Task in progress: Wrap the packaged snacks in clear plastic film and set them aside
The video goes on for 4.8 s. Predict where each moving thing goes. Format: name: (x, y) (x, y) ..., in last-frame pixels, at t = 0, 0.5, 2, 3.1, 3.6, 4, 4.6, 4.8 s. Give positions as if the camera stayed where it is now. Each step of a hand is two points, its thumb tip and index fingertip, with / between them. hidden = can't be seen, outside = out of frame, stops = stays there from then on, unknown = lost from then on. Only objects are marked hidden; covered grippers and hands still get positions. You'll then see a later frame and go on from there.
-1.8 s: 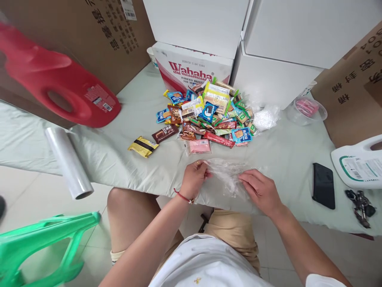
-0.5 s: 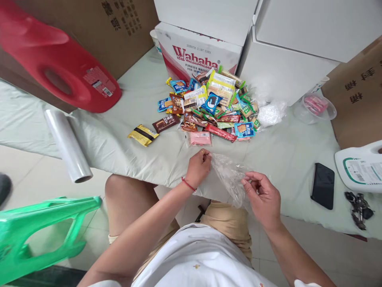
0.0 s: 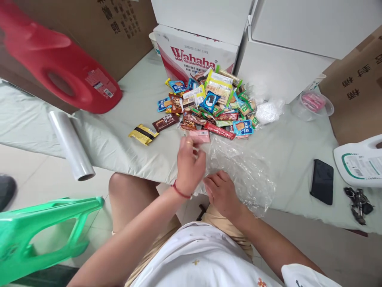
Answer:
clear plastic film sheet: (240, 175) (238, 179) (222, 173) (222, 177) stops
red snack stick packets: (219, 131) (219, 131) (211, 130) (225, 119) (245, 147) (225, 163) (234, 159) (231, 155)
left hand: (200, 151)/(204, 144) (217, 157)/(222, 153) (221, 158)/(221, 145) (221, 157)/(220, 145) (219, 154)/(218, 140) (212, 153)/(216, 139) (210, 154)/(216, 138) (208, 153)/(214, 137)
right hand: (207, 183)/(201, 183) (200, 199)/(196, 198) (218, 138)/(218, 132) (229, 119)/(226, 108) (247, 156)/(249, 148) (236, 167)/(234, 163) (240, 164)/(241, 160) (236, 162)/(238, 158)

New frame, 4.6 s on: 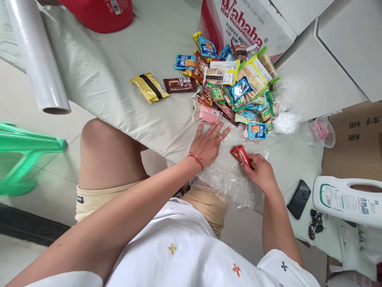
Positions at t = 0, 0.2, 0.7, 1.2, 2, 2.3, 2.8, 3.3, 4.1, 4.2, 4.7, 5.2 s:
clear plastic film sheet: (232, 175) (232, 175) (232, 175) (232, 175) (232, 175) (232, 175) (232, 175) (232, 175) (232, 175) (234, 169) (233, 167) (236, 172)
red snack stick packets: (242, 156) (243, 152) (231, 158) (230, 158) (235, 156) (235, 156) (235, 156) (235, 156) (235, 156) (235, 156) (235, 156) (233, 160)
pale green snack stick packet: (242, 119) (242, 119) (242, 119) (242, 119) (241, 117) (272, 106) (236, 149) (244, 145) (244, 145) (244, 145) (244, 145) (246, 156)
blue biscuit packet: (257, 131) (257, 131) (257, 131) (257, 131) (263, 135) (265, 137) (259, 142) (258, 144) (253, 119) stops
right hand: (243, 163)/(244, 159) (241, 160)/(242, 156) (235, 164)/(232, 155) (231, 166)/(232, 152) (241, 122)/(242, 116) (267, 119)/(268, 109) (231, 158)/(232, 147) (254, 143)/(267, 135) (235, 138)/(235, 121) (237, 136)/(235, 128) (241, 151)/(236, 150) (224, 169)/(218, 159)

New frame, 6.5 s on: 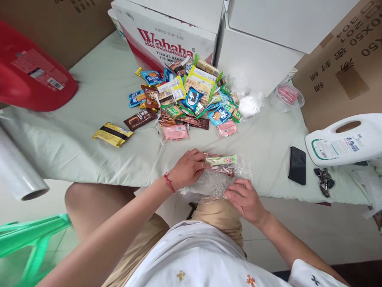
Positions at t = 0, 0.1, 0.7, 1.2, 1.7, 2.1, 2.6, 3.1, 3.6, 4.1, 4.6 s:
clear plastic film sheet: (216, 177) (216, 176) (214, 163) (222, 161) (226, 163) (228, 164) (229, 164) (219, 160) (208, 160) (209, 160) (215, 158)
red snack stick packets: (221, 170) (219, 169) (216, 166) (226, 165) (225, 167) (224, 167) (227, 167) (218, 161) (208, 155) hidden hidden
pale green snack stick packet: (221, 160) (220, 161) (212, 156) (223, 154) (227, 158) (225, 158) (224, 159) (214, 159) (204, 159) (208, 155) (212, 149)
left hand: (204, 167)/(211, 169) (200, 168)/(212, 170) (199, 155)/(197, 152) (213, 173)/(225, 164) (214, 169)/(223, 159) (215, 170)/(224, 159) (216, 170)/(223, 159) (213, 170)/(221, 161) (191, 158)/(189, 151) (199, 156)/(201, 158) (208, 161)/(211, 151)
right hand: (229, 195)/(221, 194) (231, 184)/(224, 183) (226, 153)/(223, 155) (232, 152)/(227, 148) (250, 157)/(250, 160) (244, 162)/(245, 164) (241, 161)/(243, 164) (216, 155)/(216, 158) (203, 178)/(210, 158) (207, 176)/(208, 157) (211, 176)/(217, 153)

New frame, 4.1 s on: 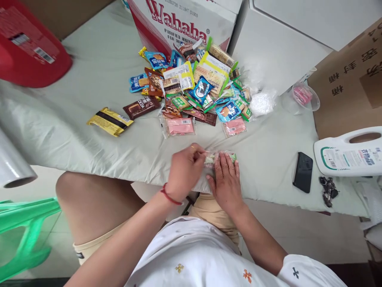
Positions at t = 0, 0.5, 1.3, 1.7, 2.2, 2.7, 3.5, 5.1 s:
clear plastic film sheet: (215, 159) (220, 158) (223, 161) (212, 158) (218, 149) (205, 161) (207, 174) (311, 116)
red snack stick packets: hidden hidden (223, 164) (221, 159) (217, 151) (205, 161) (207, 174) (311, 116)
pale green snack stick packet: (218, 158) (229, 156) (224, 157) hidden hidden hidden hidden hidden
left hand: (205, 155)/(207, 158) (214, 161)/(218, 150) (216, 163)/(220, 154) (215, 163)/(216, 151) (194, 156)/(192, 140) (217, 153)/(214, 153) (198, 149)/(198, 140) (157, 157)/(155, 150)
right hand: (210, 176)/(214, 157) (215, 177)/(226, 154) (237, 158)/(232, 147) (220, 169)/(213, 153) (226, 154)/(218, 145) (204, 169)/(206, 166) (210, 175)/(205, 174) (314, 106)/(313, 107)

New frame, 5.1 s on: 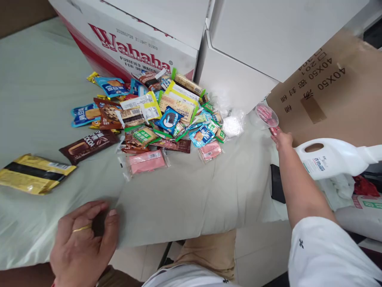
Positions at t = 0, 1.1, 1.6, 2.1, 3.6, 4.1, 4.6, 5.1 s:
crumpled clear plastic film: (233, 126) (211, 160) (175, 163) (181, 165) (187, 161) (190, 173) (185, 173) (183, 187)
loose piece of clear plastic film: hidden (218, 157) (248, 173) hidden (279, 145) (223, 123) stops
left hand: (115, 213)/(112, 204) (194, 195)/(190, 178) (168, 159)/(167, 159) (175, 163)/(172, 163) (180, 158)/(177, 161) (183, 163)/(181, 170) (186, 171)/(182, 176) (193, 181)/(188, 172)
right hand: (275, 125)/(275, 125) (220, 166)/(225, 163) (252, 185)/(259, 189) unknown

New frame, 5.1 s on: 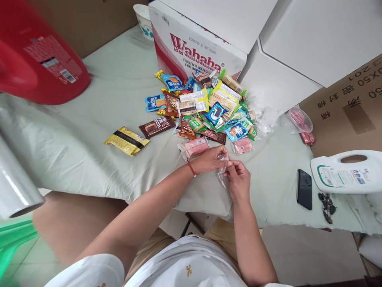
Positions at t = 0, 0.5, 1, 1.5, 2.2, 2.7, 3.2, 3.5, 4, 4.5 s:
crumpled clear plastic film: (223, 169) (227, 165) (236, 163) (235, 157) (236, 155) (241, 156) (229, 163) (236, 151) (236, 157) (237, 166)
left hand: (234, 165)/(227, 158) (233, 166)/(228, 150) (234, 160)/(232, 157) (234, 162)/(228, 160) (233, 158)/(228, 157) (232, 160)/(227, 149) (234, 157)/(227, 155) (225, 141)/(220, 145) (227, 144)/(222, 147) (234, 159)/(234, 156)
right hand: (233, 162)/(231, 164) (228, 167)/(230, 169) (249, 164)/(250, 166) (246, 163)/(247, 163) (252, 158)/(253, 161) (260, 165)/(262, 168) (236, 161)/(239, 159) (259, 167)/(257, 168) (259, 162)/(253, 158) (248, 163)/(247, 161)

